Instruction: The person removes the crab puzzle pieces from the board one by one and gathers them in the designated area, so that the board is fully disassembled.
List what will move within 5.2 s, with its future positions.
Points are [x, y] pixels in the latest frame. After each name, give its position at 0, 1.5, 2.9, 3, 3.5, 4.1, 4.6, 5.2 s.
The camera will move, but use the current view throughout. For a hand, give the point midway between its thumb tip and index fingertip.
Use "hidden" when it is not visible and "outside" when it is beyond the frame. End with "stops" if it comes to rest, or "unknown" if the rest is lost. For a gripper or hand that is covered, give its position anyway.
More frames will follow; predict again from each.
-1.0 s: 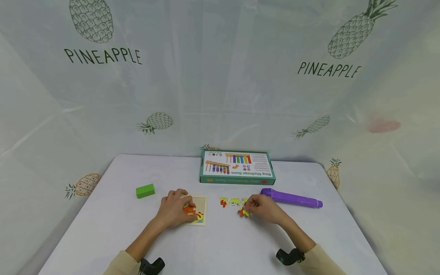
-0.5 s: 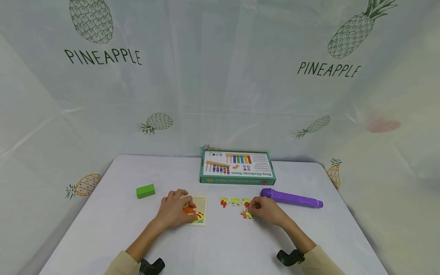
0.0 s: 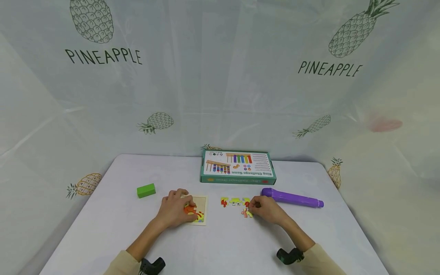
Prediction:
right hand: [251, 213] [250, 213] [195, 211] [194, 211] stops

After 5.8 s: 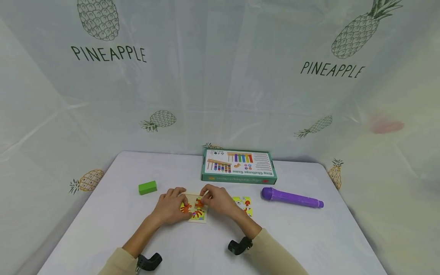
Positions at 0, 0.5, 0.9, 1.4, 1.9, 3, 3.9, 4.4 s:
orange crab body puzzle piece: [199, 204] [222, 203] [234, 211] [236, 212] [236, 212] [236, 212] [236, 212] hidden
right hand: [201, 201] [224, 200] [236, 208] [238, 210] [238, 210] [238, 210] [235, 207] [209, 208]

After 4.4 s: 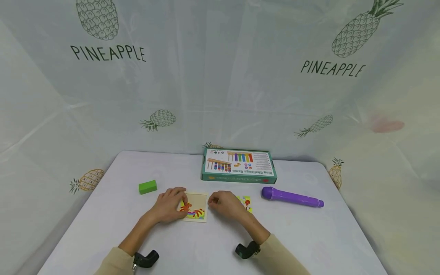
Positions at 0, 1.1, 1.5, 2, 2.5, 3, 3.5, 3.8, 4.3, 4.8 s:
yellow puzzle piece with orange crab limbs: [184, 207] [185, 206] [185, 206] [184, 205] [183, 207] [184, 206] [192, 202] [202, 200] [216, 202] [223, 210]
right hand: [209, 208] [187, 209] [187, 208] [187, 207] [185, 209] [185, 207] [192, 201] [202, 198] [217, 201] [225, 210]

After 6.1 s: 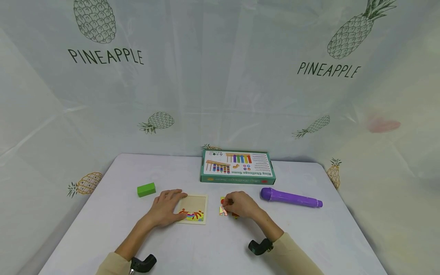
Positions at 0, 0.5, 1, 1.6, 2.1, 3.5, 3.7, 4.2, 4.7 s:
corner puzzle piece with crab legs: [200, 216] [200, 216] [200, 216] [200, 216] [199, 216] [200, 216] [209, 214] [238, 215] [247, 224]
left hand: [186, 208] [186, 208] [186, 208] [190, 215] [188, 218] stops
right hand: [225, 211] [225, 212] [226, 207] [215, 209] [200, 216] [201, 214] [210, 211] [239, 212] [248, 221]

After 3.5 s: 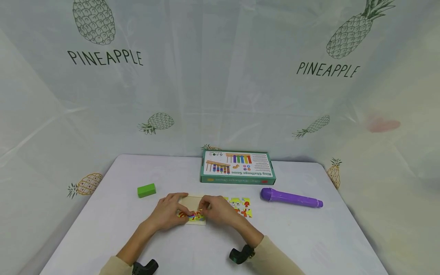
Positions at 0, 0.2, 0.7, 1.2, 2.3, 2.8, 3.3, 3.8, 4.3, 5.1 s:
corner puzzle piece with crab legs: [200, 216] [209, 214] [238, 216] [247, 224] stops
right hand: [201, 214] [210, 212] [239, 212] [248, 222] [249, 219] [243, 215] [219, 218] [194, 221] stops

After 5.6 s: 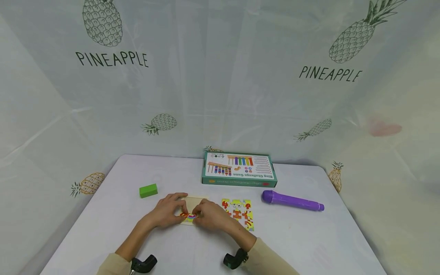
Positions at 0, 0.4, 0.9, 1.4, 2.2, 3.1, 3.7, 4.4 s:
puzzle piece with purple stripe: [191, 218] [191, 218] [192, 218] [192, 222] [195, 222] [237, 229] stops
right hand: [193, 223] [193, 222] [193, 221] [193, 224] [198, 223] [239, 227] stops

